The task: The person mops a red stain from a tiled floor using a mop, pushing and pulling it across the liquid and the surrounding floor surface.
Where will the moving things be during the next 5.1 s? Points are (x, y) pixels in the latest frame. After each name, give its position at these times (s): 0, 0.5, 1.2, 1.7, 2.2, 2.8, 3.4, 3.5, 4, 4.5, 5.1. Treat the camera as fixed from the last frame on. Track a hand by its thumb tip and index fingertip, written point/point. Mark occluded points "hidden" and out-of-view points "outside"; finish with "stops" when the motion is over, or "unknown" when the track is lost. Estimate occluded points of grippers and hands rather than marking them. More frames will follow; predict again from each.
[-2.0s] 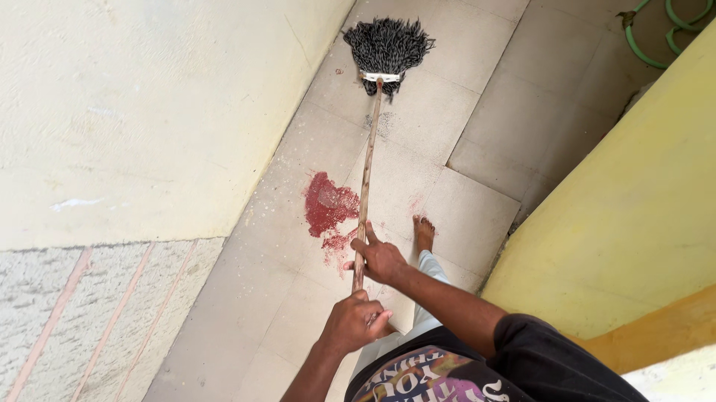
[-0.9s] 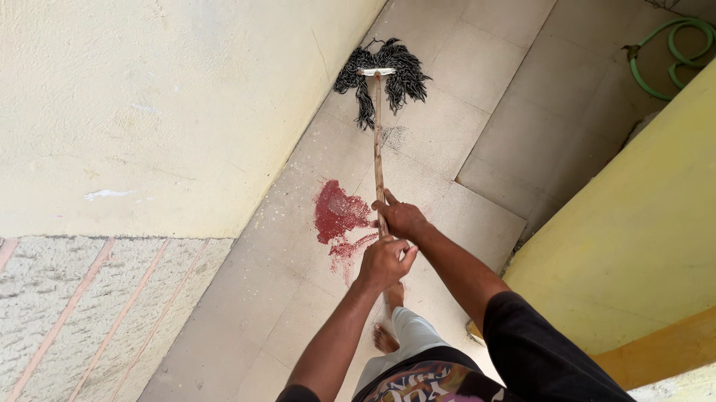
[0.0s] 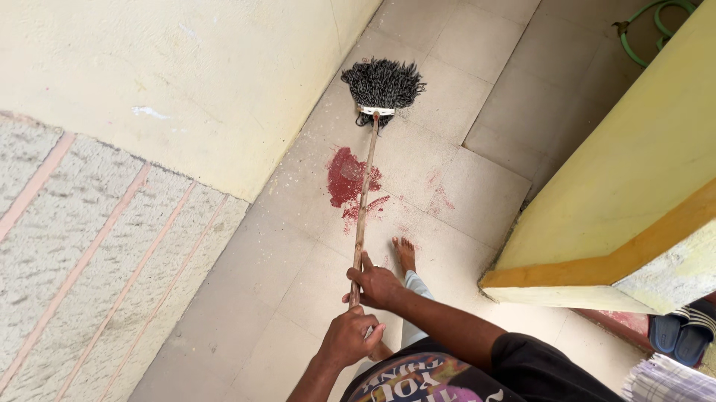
black string mop with wooden handle: (367, 179) (348, 233) (361, 111) (355, 128) (310, 287) (307, 288) (331, 156) (330, 160) (303, 285) (305, 323) (409, 183)
left hand: (382, 328)/(375, 329) (359, 401)/(353, 401) (394, 215)/(389, 218) (386, 234)/(379, 239) outside outside (359, 256)/(354, 243) (351, 266)/(336, 239) outside/(242, 392) outside (353, 292)/(362, 256)
right hand: (343, 301)/(353, 277) (339, 367)/(336, 334) (365, 203)/(363, 190) (350, 220)/(353, 200) (275, 398)/(293, 369) outside/(296, 385) (345, 229)/(344, 220) (338, 239)/(342, 226) (243, 393)/(268, 374) outside (364, 258)/(369, 252)

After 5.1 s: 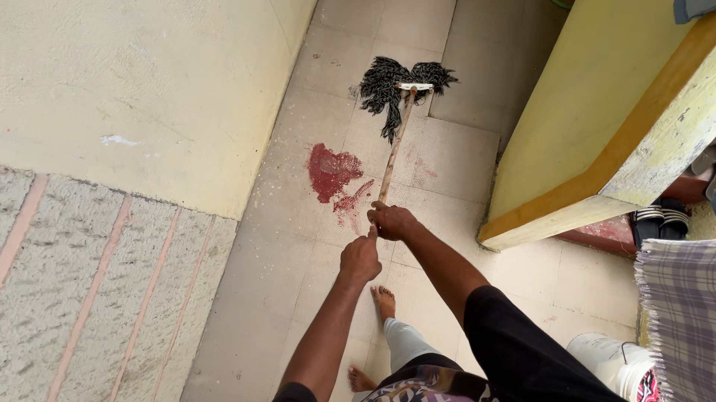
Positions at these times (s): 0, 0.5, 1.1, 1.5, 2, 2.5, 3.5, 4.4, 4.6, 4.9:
black string mop with wooden handle: (396, 145) (391, 195) (376, 391) (417, 342) (487, 242) (473, 304) outside (502, 394) outside outside
left hand: (372, 262)/(371, 226) (347, 320)/(352, 284) outside outside (444, 374)/(442, 330) outside/(421, 398) outside outside outside outside
right hand: (372, 230)/(374, 223) (348, 290)/(358, 281) outside outside (430, 329)/(443, 324) (408, 394)/(424, 383) outside outside outside outside

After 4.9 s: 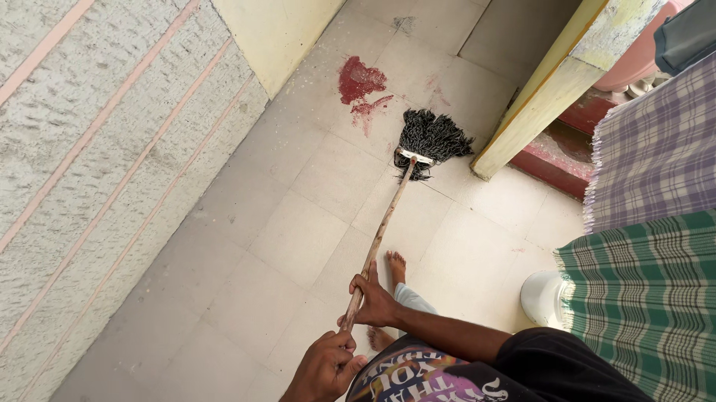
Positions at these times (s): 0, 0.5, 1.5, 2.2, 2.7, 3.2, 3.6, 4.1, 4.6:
black string mop with wooden handle: (386, 220) (400, 153) (414, 148) (412, 164) (402, 79) (400, 111) (392, 189) (371, 120) (358, 59)
left hand: (366, 357)/(345, 374) (406, 266)/(391, 282) (432, 257)/(418, 276) (456, 283)/(444, 299) (447, 155)/(436, 173) (446, 207)/(444, 221) (467, 316)/(468, 337) (441, 200)/(447, 216) (431, 99)/(430, 123)
right hand: (343, 323)/(354, 294) (382, 254)/(383, 228) (395, 244)/(396, 220) (419, 272)/(417, 250) (415, 159)/(411, 145) (409, 204)/(403, 185) (423, 293)/(415, 269) (405, 205)/(392, 189) (392, 128)/(381, 112)

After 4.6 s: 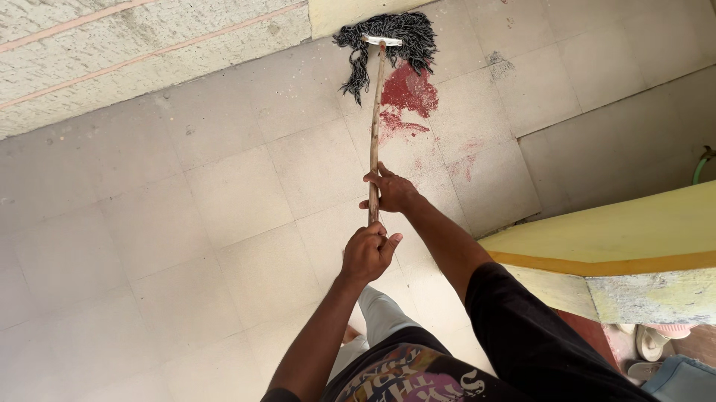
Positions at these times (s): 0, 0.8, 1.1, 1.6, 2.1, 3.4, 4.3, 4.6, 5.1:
black string mop with wooden handle: (376, 117) (324, 282) (336, 226) (350, 121) (339, 186) (278, 142) (354, 245) (335, 218) (259, 126)
left hand: (401, 238)/(384, 256) outside outside (416, 256)/(399, 274) (388, 336)/(377, 357) (351, 257)/(356, 277) (523, 364)/(520, 400) (494, 308)/(502, 338) (400, 145)/(413, 163)
right hand: (361, 209)/(368, 179) (310, 401)/(317, 362) (329, 328)/(337, 301) (358, 208)/(362, 191) (331, 271)/(342, 247) (302, 218)/(307, 202) (408, 319)/(395, 299) (391, 279)/(378, 264) (338, 171)/(323, 159)

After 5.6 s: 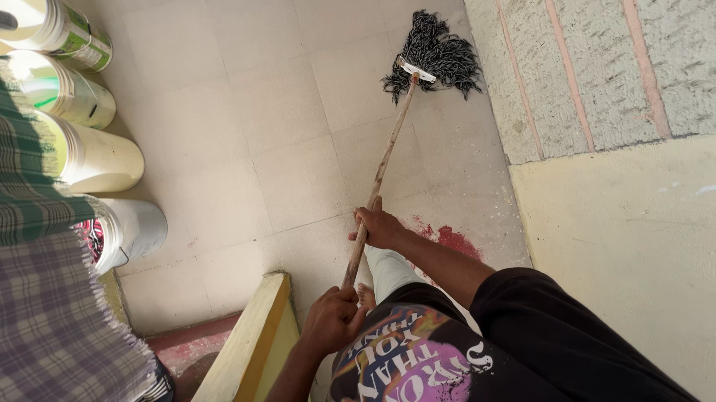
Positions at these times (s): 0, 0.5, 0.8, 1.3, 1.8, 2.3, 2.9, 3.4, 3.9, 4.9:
black string mop with wooden handle: (387, 154) (355, 225) (371, 168) (401, 34) (412, 79) (422, 53) outside outside (386, 29) outside
left hand: (365, 311)/(349, 326) outside (379, 339)/(367, 356) (440, 154)/(432, 167) (448, 231)/(434, 233) (464, 204)/(445, 202) (447, 45)/(458, 42) (427, 93)/(433, 87) (439, 157)/(433, 164) outside
right hand: (350, 238)/(361, 210) (334, 343)/(332, 300) (366, 277)/(358, 246) (410, 146)/(402, 131) (421, 202)/(412, 188) (425, 183)/(424, 177) (430, 33)/(435, 20) (393, 92)/(393, 70) (401, 172)/(391, 149) outside

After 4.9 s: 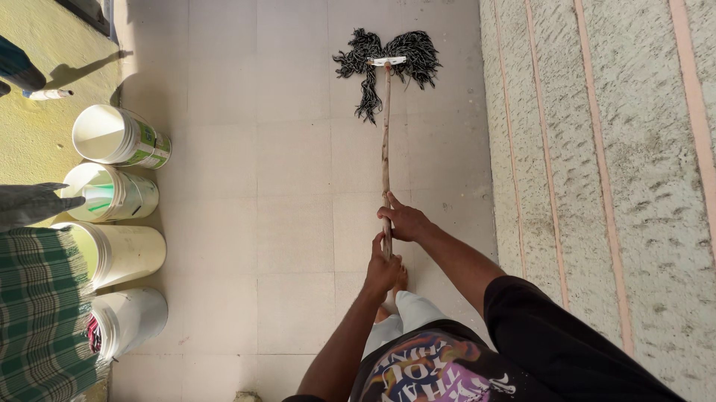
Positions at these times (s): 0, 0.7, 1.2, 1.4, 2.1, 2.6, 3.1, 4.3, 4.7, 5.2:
black string mop with wooden handle: (386, 140) (344, 229) (360, 144) (375, 95) (344, 98) (264, 194) (296, 148) (316, 226) (305, 253) (288, 169)
left hand: (395, 259)/(385, 234) outside/(318, 395) (320, 301)/(316, 252) (339, 233)/(336, 192) (303, 226)/(305, 184) (190, 351)/(196, 292) (240, 287)/(235, 247) (327, 360)/(324, 346) (336, 394)/(330, 379) (317, 260)/(313, 255)
right hand: (387, 234)/(384, 218) (317, 356)/(320, 328) (332, 253)/(330, 238) (350, 197)/(347, 190) (313, 204)/(314, 188) (227, 308)/(214, 280) (260, 253)/(255, 230) (319, 315)/(320, 298) (320, 344)/(318, 327) (307, 239)/(302, 222)

